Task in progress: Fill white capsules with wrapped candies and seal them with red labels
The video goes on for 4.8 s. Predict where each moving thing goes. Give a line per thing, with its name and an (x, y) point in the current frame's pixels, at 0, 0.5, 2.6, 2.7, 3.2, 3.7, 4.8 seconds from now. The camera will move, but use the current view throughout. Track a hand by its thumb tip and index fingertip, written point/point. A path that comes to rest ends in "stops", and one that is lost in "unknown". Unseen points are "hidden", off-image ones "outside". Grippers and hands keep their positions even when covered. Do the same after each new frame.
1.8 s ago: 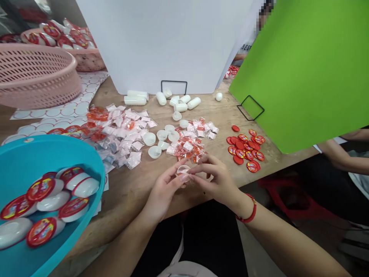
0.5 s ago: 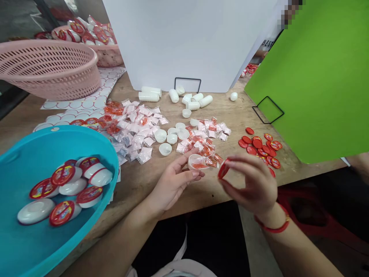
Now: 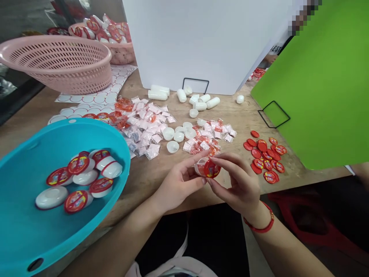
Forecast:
white capsule cup: (202, 167) (195, 165) (83, 187) stops
red oval label lid: (210, 168) (218, 168) (81, 182) stops
white capsule cup: (190, 133) (190, 133) (190, 133) (190, 133) (192, 133) (184, 163) (176, 162)
left hand: (210, 179)/(210, 151) (203, 163)/(204, 157) unknown
right hand: (211, 177)/(212, 158) (217, 177)/(219, 158) (176, 143)/(175, 125) (215, 137)/(216, 125) (190, 137)/(194, 122) (199, 154)/(198, 150) (186, 145)/(186, 142)

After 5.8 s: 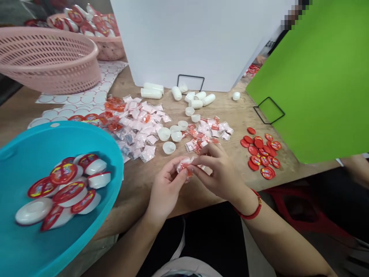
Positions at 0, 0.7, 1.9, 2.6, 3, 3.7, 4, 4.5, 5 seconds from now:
white capsule cup: (185, 167) (185, 170) (190, 174) (193, 171) (195, 170) (195, 171) (192, 169) (189, 166) (184, 184)
red oval label lid: hidden (246, 144) (189, 168) (196, 164) (198, 163) (196, 162) (192, 161) (187, 170) (182, 179)
left hand: (189, 167)/(188, 158) (189, 166)/(192, 158) (193, 171)/(194, 153) (192, 173)/(194, 151) (193, 173)/(193, 153) (195, 178)/(191, 161) (192, 175)/(187, 166) (191, 163)/(188, 177) (194, 194)/(189, 198)
right hand: (190, 167)/(192, 170) (245, 146)/(246, 149) (184, 193)/(181, 171) (189, 180)/(186, 162) (193, 182)/(191, 161) (197, 181)/(194, 161) (196, 173)/(194, 164) (193, 159)/(190, 167) (179, 188)/(186, 186)

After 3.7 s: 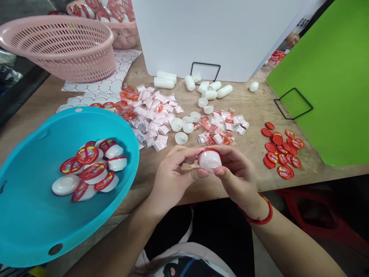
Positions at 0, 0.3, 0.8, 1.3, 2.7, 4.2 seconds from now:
white capsule cup: (209, 161) (206, 159) (201, 155) (194, 174) (98, 148) (113, 142)
red oval label lid: (209, 152) (205, 152) (198, 160) (192, 168) (106, 145) (110, 137)
white capsule cup: (181, 138) (181, 138) (181, 138) (181, 138) (181, 138) (190, 146)
left hand: (210, 168)/(206, 151) (207, 164)/(200, 156) (207, 152)/(201, 167) (207, 184)/(200, 187) (82, 159)/(121, 131) (198, 147)/(191, 136)
right hand: (213, 170)/(209, 151) (213, 162)/(208, 153) (209, 148)/(203, 157) (193, 176)/(198, 175) (195, 154)/(193, 139) (214, 138)/(214, 137)

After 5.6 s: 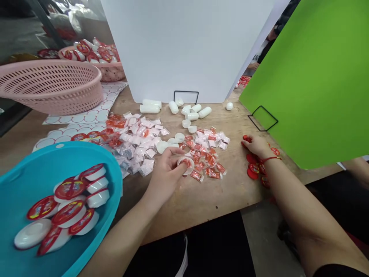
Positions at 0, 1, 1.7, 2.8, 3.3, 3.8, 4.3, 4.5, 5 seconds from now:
white capsule cup: (186, 165) (181, 157) (183, 156) (185, 160) (185, 158) (183, 157) (185, 156) (184, 159) (183, 164)
red oval label lid: (247, 139) (186, 157) (189, 154) hidden hidden (190, 153) (183, 151) (183, 154) (182, 160)
left hand: (192, 160)/(185, 154) (185, 157)/(184, 146) (183, 152)/(183, 144) (181, 151)/(181, 160) (181, 151)/(183, 160) (181, 152)/(178, 158) (190, 162)/(185, 154) (188, 163)/(185, 155) (185, 165)/(184, 158)
right hand: (243, 141)/(245, 141) (182, 147)/(182, 149) (186, 151)/(184, 155) (184, 154)/(185, 169) (182, 166)/(183, 164) (182, 162)/(187, 165) (186, 156)/(185, 149) (185, 159)/(182, 149) (182, 162)/(179, 156)

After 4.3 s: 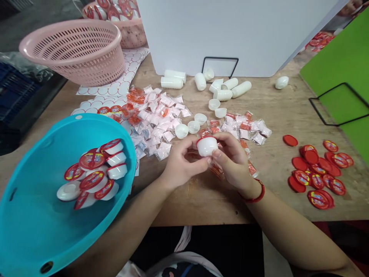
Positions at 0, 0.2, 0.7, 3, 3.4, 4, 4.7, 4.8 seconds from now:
white capsule cup: (207, 146) (206, 149) (204, 155) (119, 185) stops
red oval label lid: (205, 139) (204, 142) (202, 149) (119, 183) stops
white capsule cup: (192, 135) (192, 135) (192, 135) (199, 153) (192, 145) (193, 145) (191, 147) (190, 149)
red and white wrapped candy: hidden hidden hidden hidden hidden (206, 142) (198, 141) (197, 143)
left hand: (215, 159)/(210, 146) (211, 159)/(208, 147) (206, 160)/(206, 150) (198, 143)/(199, 142) (194, 141)/(200, 134) (196, 139)/(200, 131) (199, 140)/(207, 137) (199, 141)/(205, 137)
right hand: (212, 152)/(211, 141) (209, 155)/(207, 141) (204, 158)/(201, 149) unknown

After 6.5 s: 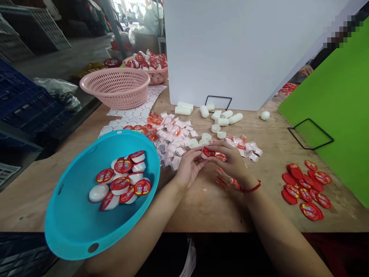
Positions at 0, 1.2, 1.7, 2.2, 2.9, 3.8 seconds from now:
white capsule cup: (205, 155) (212, 158) (221, 148) (117, 205) (114, 211) (114, 211)
red oval label lid: (207, 152) (214, 151) (218, 145) (108, 201) (112, 208) (112, 208)
white capsule cup: (204, 143) (204, 143) (204, 143) (204, 147) stops
left hand: (205, 152)/(205, 148) (213, 154)/(205, 156) (193, 143)/(199, 145) unknown
right hand: (209, 157)/(206, 148) (216, 164)/(211, 152) (226, 145)/(214, 142) (194, 147)/(194, 136) (229, 146)/(228, 146) (219, 151)/(220, 151)

